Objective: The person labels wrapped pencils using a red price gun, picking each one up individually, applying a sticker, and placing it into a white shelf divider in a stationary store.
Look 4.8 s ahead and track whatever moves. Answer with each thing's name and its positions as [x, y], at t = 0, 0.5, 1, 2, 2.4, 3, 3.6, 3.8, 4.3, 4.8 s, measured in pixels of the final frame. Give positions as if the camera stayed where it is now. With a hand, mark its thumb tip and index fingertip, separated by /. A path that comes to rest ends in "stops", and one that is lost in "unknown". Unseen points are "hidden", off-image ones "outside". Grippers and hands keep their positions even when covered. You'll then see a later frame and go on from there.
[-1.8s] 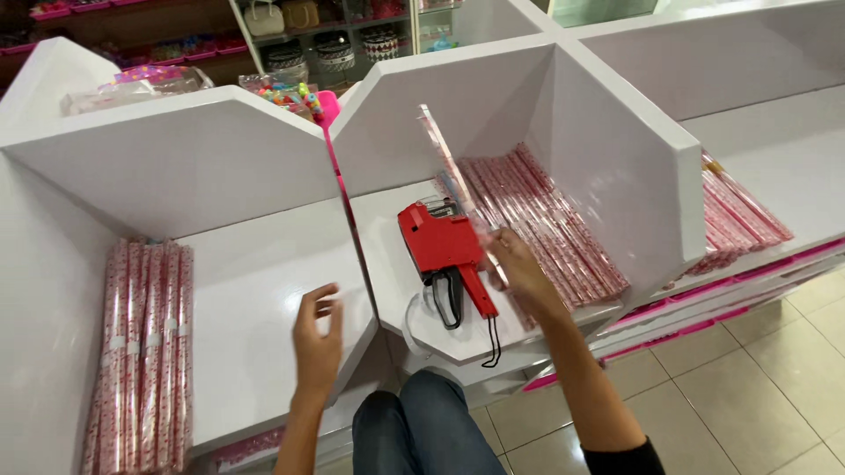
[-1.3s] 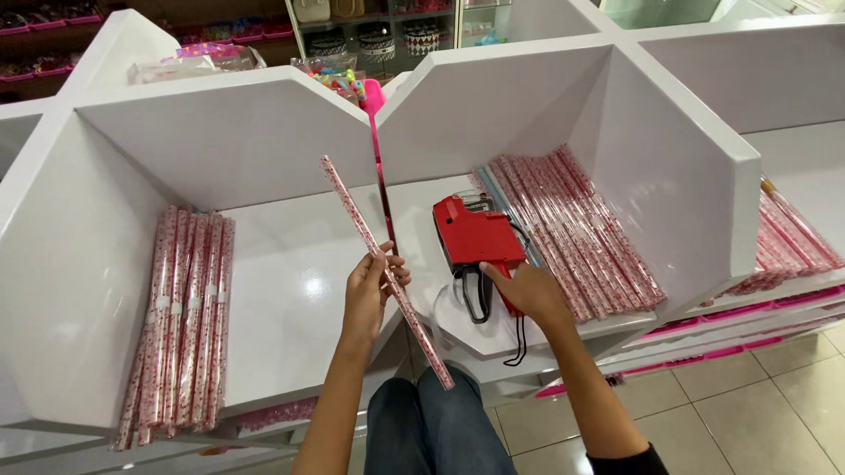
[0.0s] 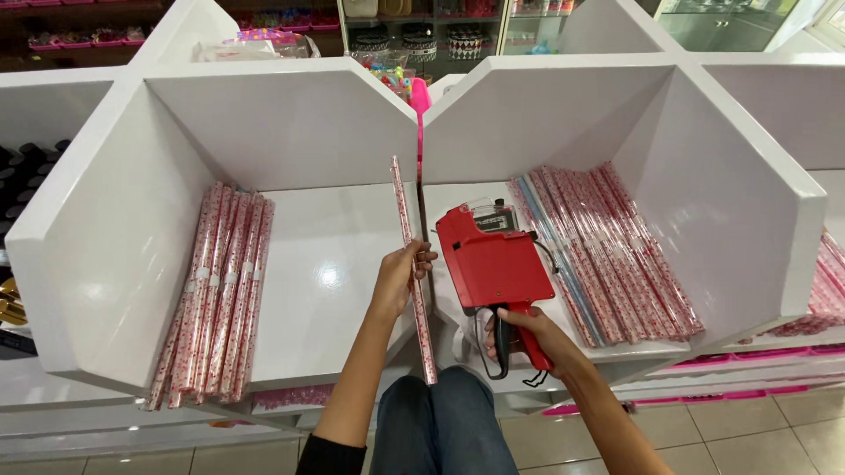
red price gun: [494, 270] [495, 272] [495, 270] [514, 247] stops
pink patterned wrapped pencil: [415, 269] [412, 263] [405, 256] [421, 259] [425, 260] stops
small white price sticker: hidden hidden [420, 236] [457, 247] [442, 251] [433, 256] stops
left hand: [419, 238]/[429, 243] [427, 239]/[428, 244] [424, 237]/[426, 244] [418, 246]/[440, 252] [421, 254]/[441, 245] stops
right hand: [491, 310]/[494, 316] [494, 313]/[495, 318] [499, 309]/[494, 324] [460, 245]/[460, 247] [452, 246]/[452, 249] [441, 253]/[441, 256] [438, 251]/[439, 255] [435, 252]/[437, 255] stops

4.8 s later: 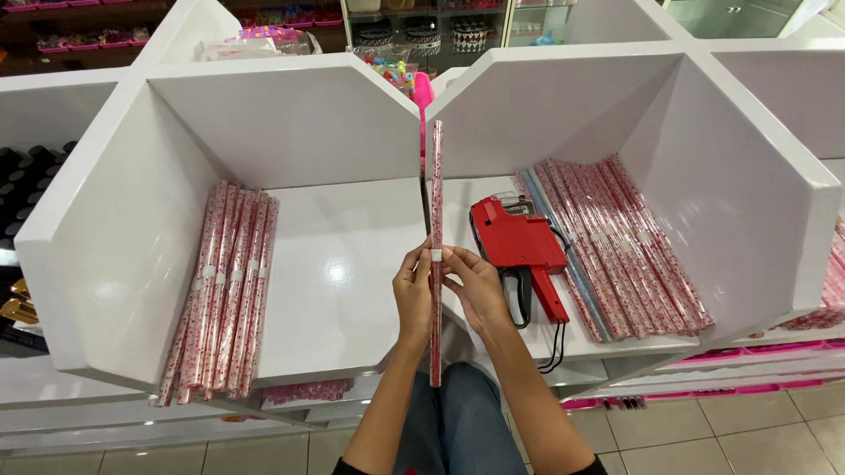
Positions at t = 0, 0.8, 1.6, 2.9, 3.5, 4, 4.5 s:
pink patterned wrapped pencil: [436, 255] [235, 267] [224, 283] hidden hidden hidden hidden
pink patterned wrapped pencil: hidden hidden hidden hidden [653, 234] [649, 239] [508, 237]
left hand: [426, 251]/[429, 238] [241, 264]/[229, 258] [238, 276]/[201, 256] [257, 341]/[250, 323] [301, 357]/[302, 336] [310, 359]/[311, 339] [432, 277]/[434, 254]
right hand: [440, 252]/[437, 247] [485, 264]/[473, 261] [498, 271]/[485, 275] [543, 271]/[530, 273] [658, 257]/[653, 251] [650, 261]/[656, 239] [528, 258]/[516, 253]

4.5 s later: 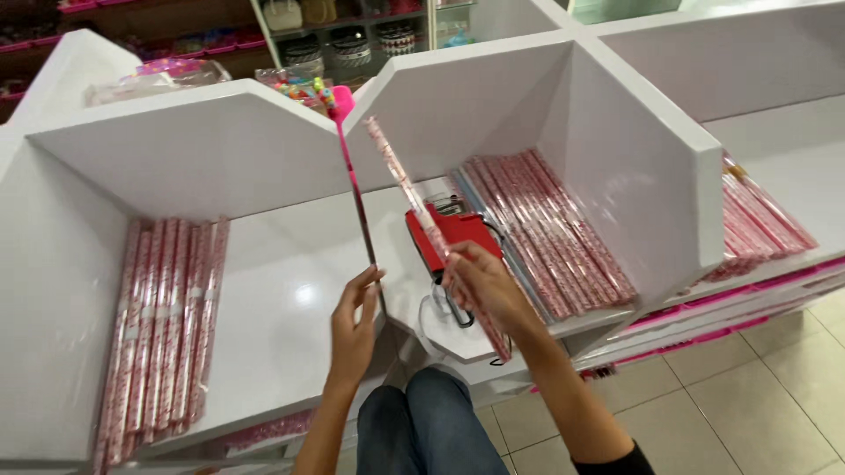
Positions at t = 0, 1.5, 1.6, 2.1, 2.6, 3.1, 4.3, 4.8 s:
red price gun: [458, 237] [466, 260] [458, 266] [446, 278] [465, 250] stops
pink patterned wrapped pencil: [437, 240] [365, 304] [364, 299] [355, 277] [334, 285] [353, 289] [384, 288] [383, 284]
small white price sticker: hidden hidden hidden hidden [362, 263] [380, 272] stops
left hand: [367, 293]/[366, 270] [366, 273]/[376, 271] [369, 269]/[377, 267] [367, 245]/[376, 252] [347, 266]/[355, 272] [358, 270]/[374, 273] [374, 274]/[387, 270] [374, 276]/[382, 277]
right hand: [459, 258]/[449, 255] [466, 299]/[471, 320] [460, 311]/[466, 326] [457, 330]/[451, 335] [463, 282]/[468, 288] [456, 274]/[489, 284] [377, 272]/[383, 275] [383, 275]/[390, 273]

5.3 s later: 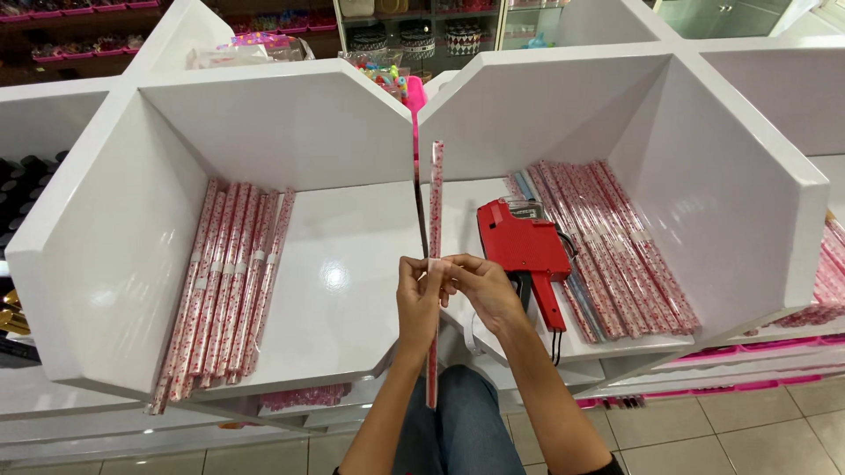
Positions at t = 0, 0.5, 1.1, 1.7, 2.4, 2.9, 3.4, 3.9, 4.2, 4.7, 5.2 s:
red price gun: [524, 248] [524, 248] [524, 248] [524, 248] [524, 248] [524, 248] [524, 248] [524, 248] [522, 247] [512, 251] [501, 271]
pink patterned wrapped pencil: [434, 274] [425, 275] [279, 297] [187, 289] hidden hidden hidden hidden hidden hidden hidden
pink patterned wrapped pencil: hidden hidden hidden hidden [643, 241] [643, 241] [641, 204] [408, 269] [397, 282] [394, 274] [405, 258]
left hand: [436, 262]/[433, 270] [427, 258]/[442, 272] [279, 268]/[278, 266] [213, 265]/[197, 252] [310, 309]/[306, 289] [307, 329]/[303, 312] [339, 313]/[334, 291] [418, 278]/[425, 265] [399, 288]/[409, 273] [396, 283]/[404, 268] [413, 257]/[419, 252]
right hand: [439, 265]/[436, 263] [445, 271]/[442, 263] [477, 296]/[467, 309] [508, 301]/[497, 315] [650, 276]/[654, 273] [660, 292]/[664, 289] [664, 286]/[656, 273] [514, 296]/[523, 297] [524, 279]/[527, 294] [503, 304]/[502, 291] [505, 309]/[508, 329]

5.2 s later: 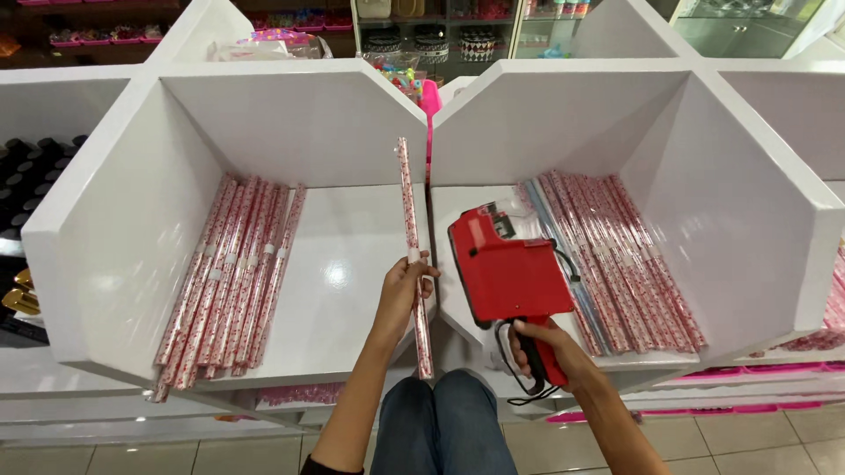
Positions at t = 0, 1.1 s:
red price gun: [511, 277] [524, 256]
pink patterned wrapped pencil: [415, 259] [376, 243]
left hand: [423, 258]/[429, 253] [403, 253]/[404, 260]
right hand: [513, 315]/[514, 335] [518, 281]/[515, 293]

